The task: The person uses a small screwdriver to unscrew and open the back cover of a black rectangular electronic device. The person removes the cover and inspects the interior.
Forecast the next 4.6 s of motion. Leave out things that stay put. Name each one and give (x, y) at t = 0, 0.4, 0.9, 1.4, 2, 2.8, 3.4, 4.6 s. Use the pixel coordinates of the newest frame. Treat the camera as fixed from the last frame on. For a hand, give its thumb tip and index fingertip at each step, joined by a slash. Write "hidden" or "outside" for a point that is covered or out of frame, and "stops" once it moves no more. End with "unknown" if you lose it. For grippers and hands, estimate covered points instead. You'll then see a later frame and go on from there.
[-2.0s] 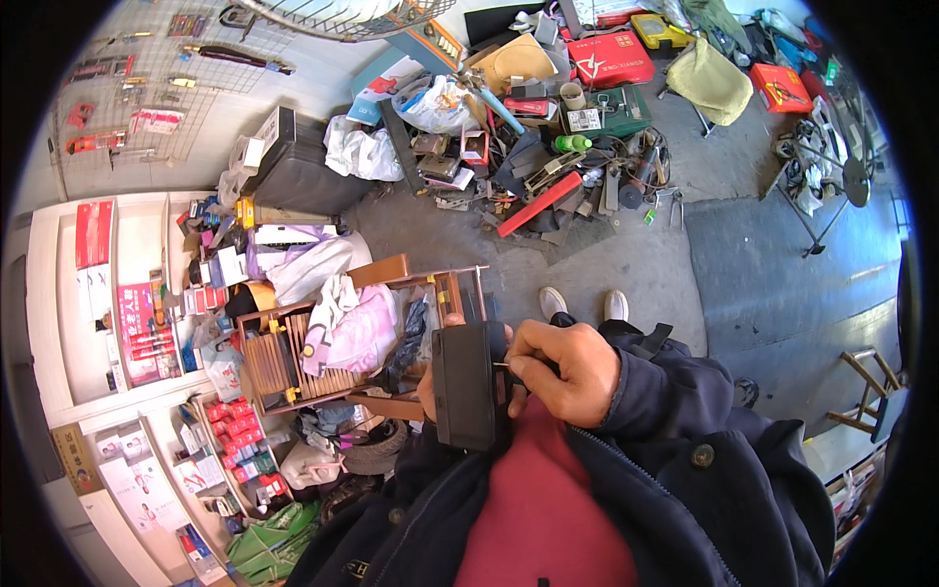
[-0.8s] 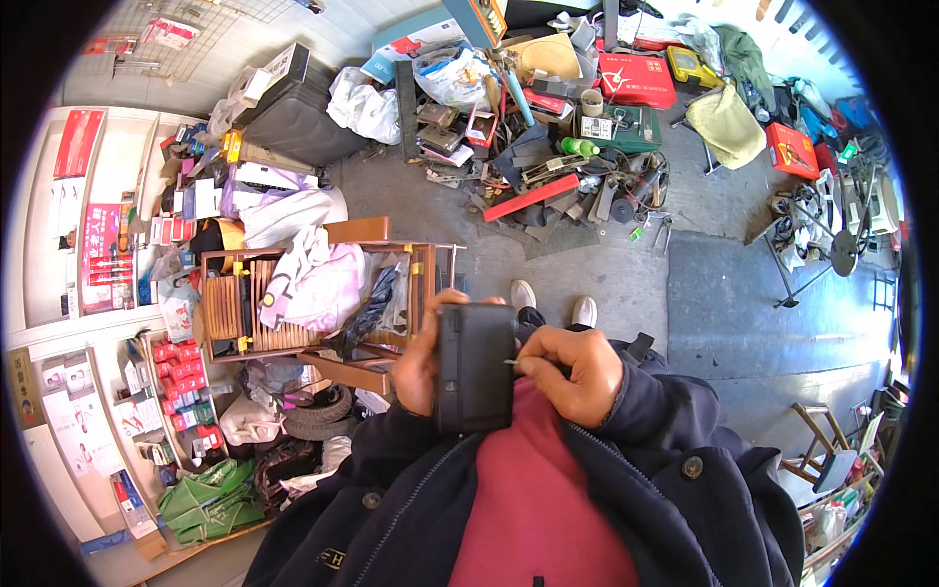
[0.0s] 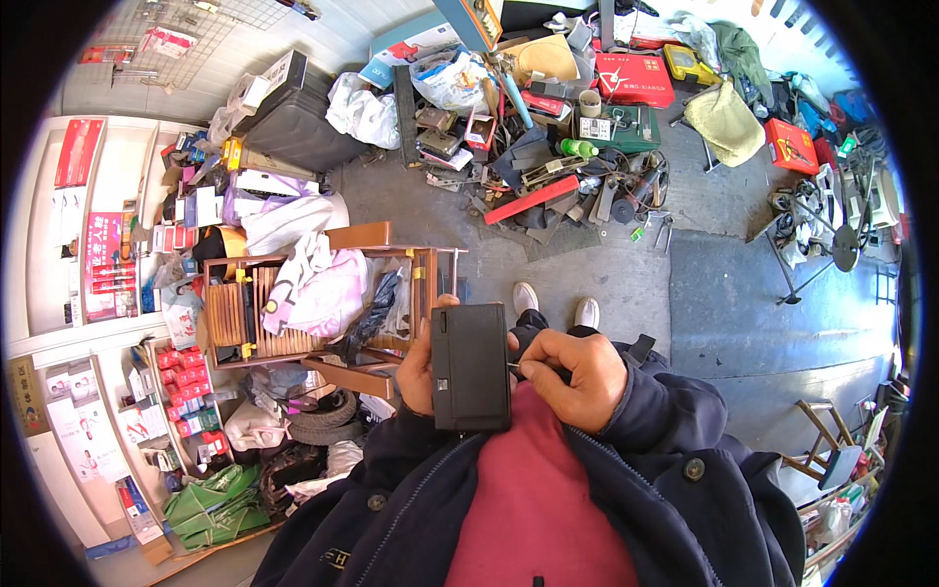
black film camera: (471, 367) (480, 366) (495, 363) (482, 362) (473, 355) (481, 360) (484, 358) (472, 355)
small thin screwdriver: (516, 367) (525, 366) (540, 368) (527, 365) (517, 360) (521, 357) (527, 358) (516, 356)
left hand: (421, 320)/(458, 298) (422, 313)/(461, 292) (446, 310)/(490, 293) (440, 311)/(478, 296) (422, 301)/(459, 285) (425, 310)/(460, 289) (430, 311)/(465, 287) (419, 299)/(456, 284)
right hand: (531, 369)/(528, 369) (542, 373)/(541, 366) (555, 379)/(554, 369) (540, 368)/(539, 367) (527, 360)/(522, 367) (537, 361)/(532, 362) (545, 363)/(540, 361) (525, 356)/(522, 361)

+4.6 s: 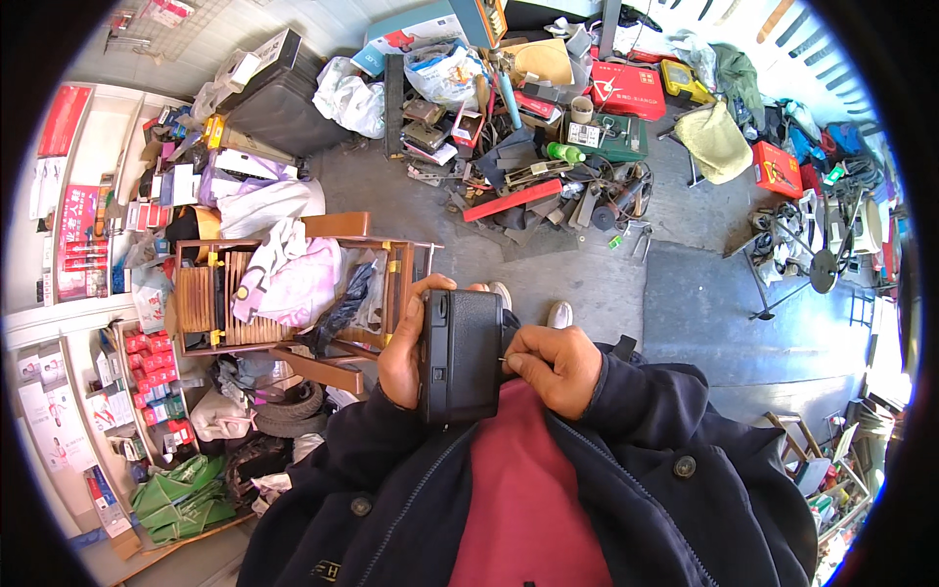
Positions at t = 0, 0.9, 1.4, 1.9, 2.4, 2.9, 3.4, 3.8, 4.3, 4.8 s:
black film camera: (461, 357) (462, 355) (463, 360) (439, 362) (441, 368) (443, 370) (464, 376) (456, 374) (454, 354) (474, 369)
small thin screwdriver: (505, 360) (504, 358) (503, 359) (482, 367) (484, 372) (486, 372) (504, 371) (499, 366) (499, 372) (496, 406)
left hand: (409, 297)/(447, 283) (413, 304)/(448, 287) (415, 309)/(453, 292) (388, 310)/(428, 289) (387, 317)/(424, 295) (389, 321)/(428, 300) (413, 342)/(445, 315) (406, 334)/(437, 309) (400, 306)/(436, 287) (428, 317)/(463, 302)
right hand: (514, 360)/(510, 364) (513, 359)/(512, 358) (511, 359)/(508, 361) (495, 367)/(491, 373) (497, 370)/(492, 375) (499, 376)/(495, 379) (509, 382)/(514, 370) (505, 365)/(502, 362) (495, 388)/(501, 371) (500, 413)/(508, 403)

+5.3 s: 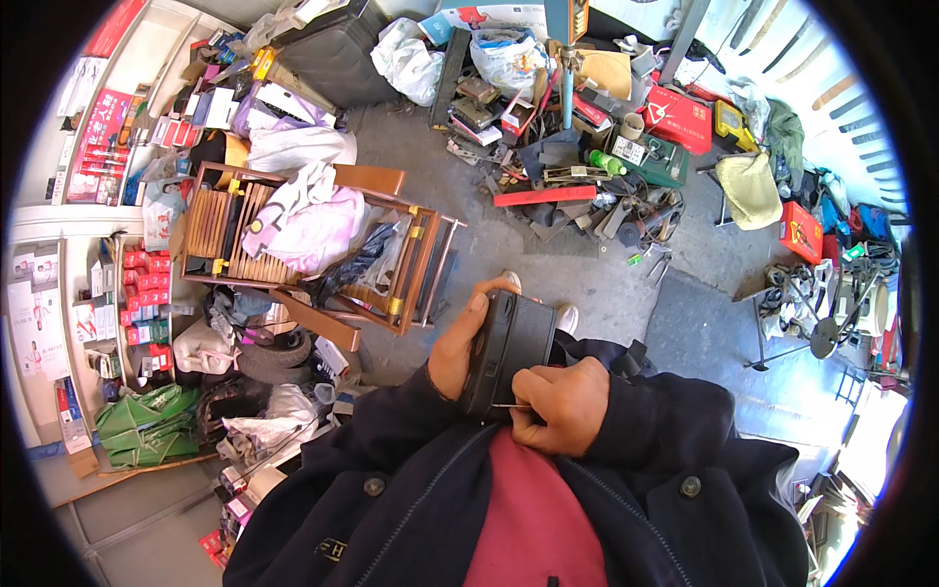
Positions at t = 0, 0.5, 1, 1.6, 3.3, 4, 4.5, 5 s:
black film camera: (508, 354) (503, 357) (494, 356) (504, 358) (504, 332) (494, 309) (495, 296) (488, 265)
small thin screwdriver: (511, 406) (526, 406) (532, 393) (543, 375) (555, 350) (549, 341) (546, 331) (569, 316)
left hand: (477, 292)/(514, 285) (449, 349)/(497, 293) (440, 343)/(493, 300) (474, 401)/(497, 331) (453, 313)/(476, 276) (445, 246)/(512, 259) (443, 244)/(496, 256) (433, 216)/(498, 217)
right hand: (517, 408)/(534, 404) (517, 415)/(541, 404) (519, 411)/(538, 394) (524, 397)/(542, 362) (534, 374)/(551, 334) (560, 356)/(563, 339) (565, 341)/(560, 333) (585, 328)/(573, 316)

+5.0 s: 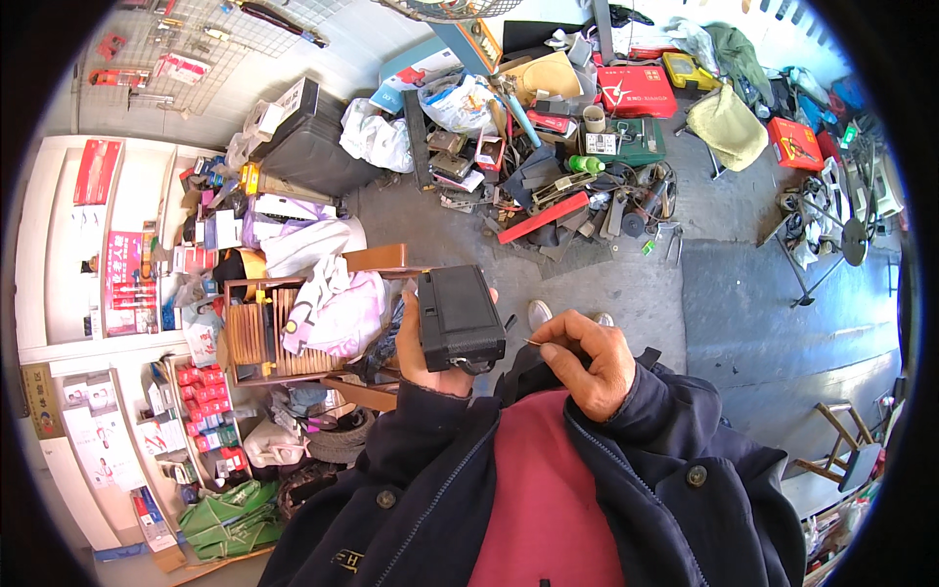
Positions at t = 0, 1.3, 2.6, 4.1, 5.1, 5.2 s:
black film camera: (461, 318) (481, 297) (471, 330) (455, 308) (459, 295) (450, 290)
small thin screwdriver: (534, 343) (529, 349) (496, 383) (501, 346) (503, 331) (497, 323)
left hand: (400, 293)/(457, 274) (421, 251)/(482, 240) (434, 271)/(466, 255) (396, 265)/(425, 245) (399, 259)/(423, 238) (391, 260)/(416, 238)
right hand: (551, 350)/(539, 342) (552, 356)/(545, 346) (517, 382)/(512, 374) (512, 347)/(511, 340) (514, 333)/(511, 325) (506, 329)/(505, 320)

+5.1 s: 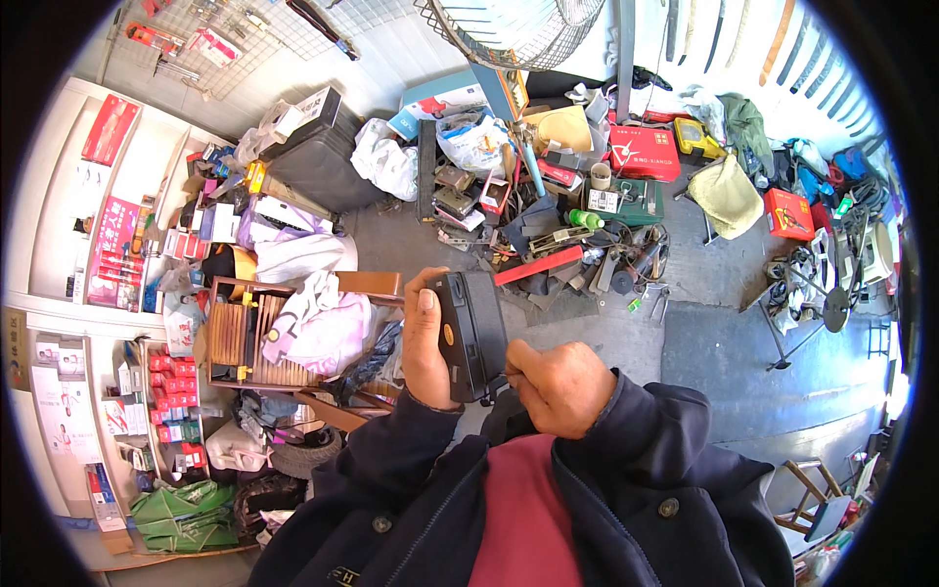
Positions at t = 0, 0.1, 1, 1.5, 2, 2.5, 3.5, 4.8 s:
black film camera: (469, 335) (460, 328) (467, 315) (485, 340) (502, 373) (514, 374) stops
small thin screwdriver: (508, 374) (502, 366) (520, 341) (529, 315) (603, 254) (622, 273) (625, 289) (615, 319)
left hand: (418, 292)/(442, 275) (408, 291)/(433, 274) (402, 287)/(440, 275) (431, 298)/(472, 286) (465, 313)/(512, 309) (486, 309)/(533, 314) (503, 298)/(553, 311) (493, 308)/(545, 317)
right hand: (517, 377)/(516, 370) (510, 372)/(511, 364) (516, 354)/(524, 336) (534, 324)/(537, 302) (589, 260)/(587, 246) (609, 274)/(598, 279) (613, 291)/(601, 302) (603, 323)/(592, 315)

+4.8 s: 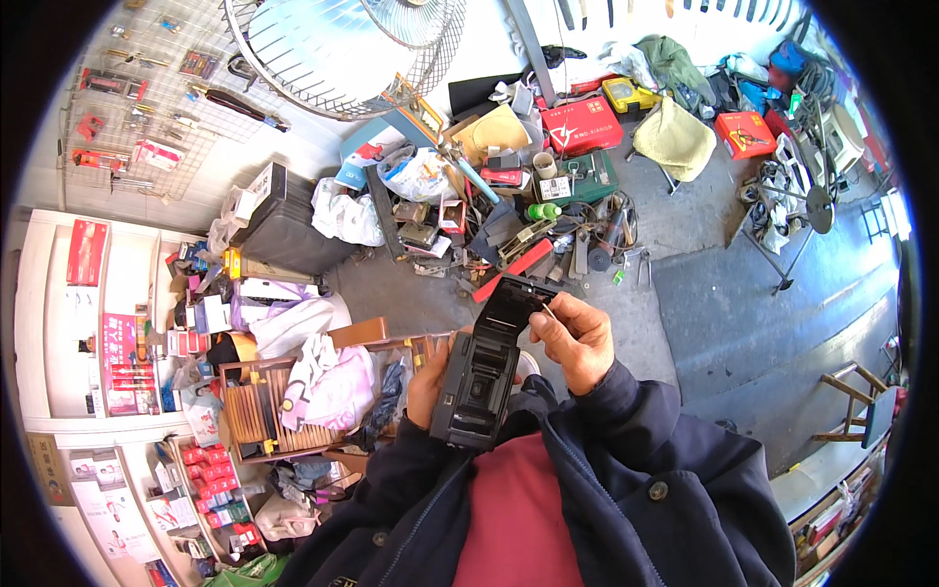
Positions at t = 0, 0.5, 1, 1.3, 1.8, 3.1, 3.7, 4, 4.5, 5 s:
black film camera: (475, 390) (471, 392) (473, 391) (476, 388) (483, 377) (482, 391) (475, 391) (473, 389) (468, 381) (444, 365)
small thin screwdriver: (549, 311) (544, 308) (554, 296) (553, 293) (561, 309) hidden hidden hidden (540, 343) (531, 365)
left hand: (435, 334)/(490, 328) (432, 339)/(486, 331) (434, 334)/(491, 331) (434, 329)/(491, 323) (434, 317)/(492, 310) (438, 341)/(483, 328) (426, 338)/(472, 323) (421, 337)/(465, 320) (412, 331)/(465, 312) (392, 327)/(451, 304)
right hand: (536, 319)/(525, 314) (540, 312)/(532, 311) (544, 304)/(535, 281) (547, 299)/(536, 278) (556, 316)/(540, 313) (523, 372)/(508, 350) (524, 374)/(506, 346) (519, 382)/(500, 354) (537, 350)/(525, 347) (530, 373)/(517, 374)

